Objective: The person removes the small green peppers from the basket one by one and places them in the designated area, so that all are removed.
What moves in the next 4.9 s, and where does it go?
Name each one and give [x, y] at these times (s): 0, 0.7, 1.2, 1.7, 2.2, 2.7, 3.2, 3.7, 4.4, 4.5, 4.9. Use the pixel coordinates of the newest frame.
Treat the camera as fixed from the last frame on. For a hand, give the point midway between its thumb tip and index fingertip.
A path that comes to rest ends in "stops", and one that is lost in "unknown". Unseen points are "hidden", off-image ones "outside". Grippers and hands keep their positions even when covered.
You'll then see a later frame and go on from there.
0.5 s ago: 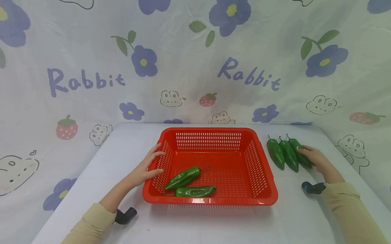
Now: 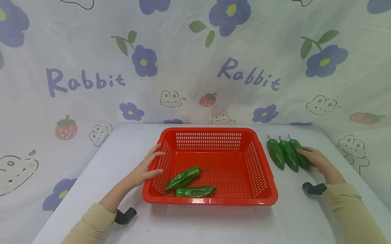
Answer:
right hand: [297, 150] [301, 145] [299, 138] [289, 131] [265, 124] [233, 133] [210, 147] [195, 163] [185, 173] [184, 172] [178, 169]

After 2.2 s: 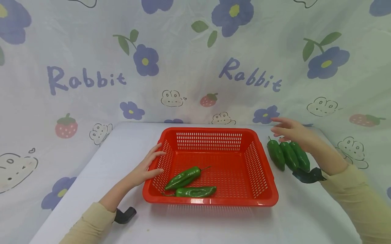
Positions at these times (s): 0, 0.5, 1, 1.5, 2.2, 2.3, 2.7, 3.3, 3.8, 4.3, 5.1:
green pepper: [184, 178] [184, 178] [184, 178] [184, 178] [183, 178] [183, 178] [179, 177] [174, 175] [172, 175] [171, 174] [177, 168]
right hand: [266, 125] [234, 134] [211, 147] [196, 163] [186, 173] [185, 172] [178, 169] [167, 165] [165, 165] [162, 162] [168, 155]

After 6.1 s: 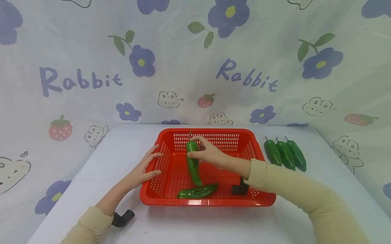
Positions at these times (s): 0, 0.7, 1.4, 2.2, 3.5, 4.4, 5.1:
green pepper: [193, 162] [218, 149] [253, 140] [298, 138] [308, 160] [300, 182] [296, 191]
right hand: [182, 148] [208, 133] [245, 118] [289, 113] [298, 142] [284, 166] [279, 176]

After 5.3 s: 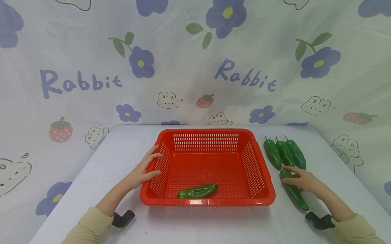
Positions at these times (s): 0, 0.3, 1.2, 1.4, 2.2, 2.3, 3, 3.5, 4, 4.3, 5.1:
right hand: [279, 175] [279, 174] [286, 160] [282, 149] [239, 137] [232, 139] [197, 160] [188, 175] [187, 190] [188, 192] [188, 194]

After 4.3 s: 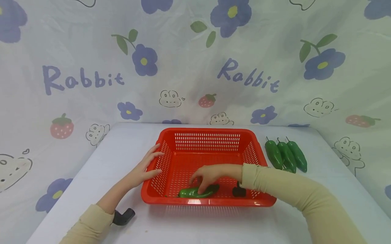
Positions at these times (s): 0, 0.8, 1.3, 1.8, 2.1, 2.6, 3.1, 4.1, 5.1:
green pepper: [199, 192] [200, 192] [201, 187] [204, 176] [209, 167] [218, 157] [234, 150] [272, 147] [314, 161]
right hand: [188, 191] [189, 193] [190, 187] [194, 175] [199, 166] [208, 155] [225, 147] [265, 140] [308, 156]

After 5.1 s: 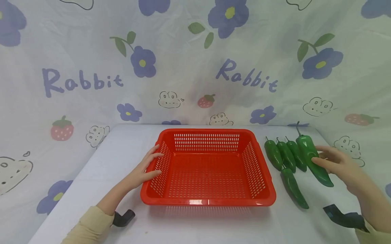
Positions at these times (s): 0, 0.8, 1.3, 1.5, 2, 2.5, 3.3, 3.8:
green pepper: [313, 161] [318, 182] [314, 189] [313, 190] [309, 190] [309, 188] stops
right hand: [307, 155] [314, 176] [310, 184] [309, 185] [306, 185] [305, 183] [309, 167] [300, 154]

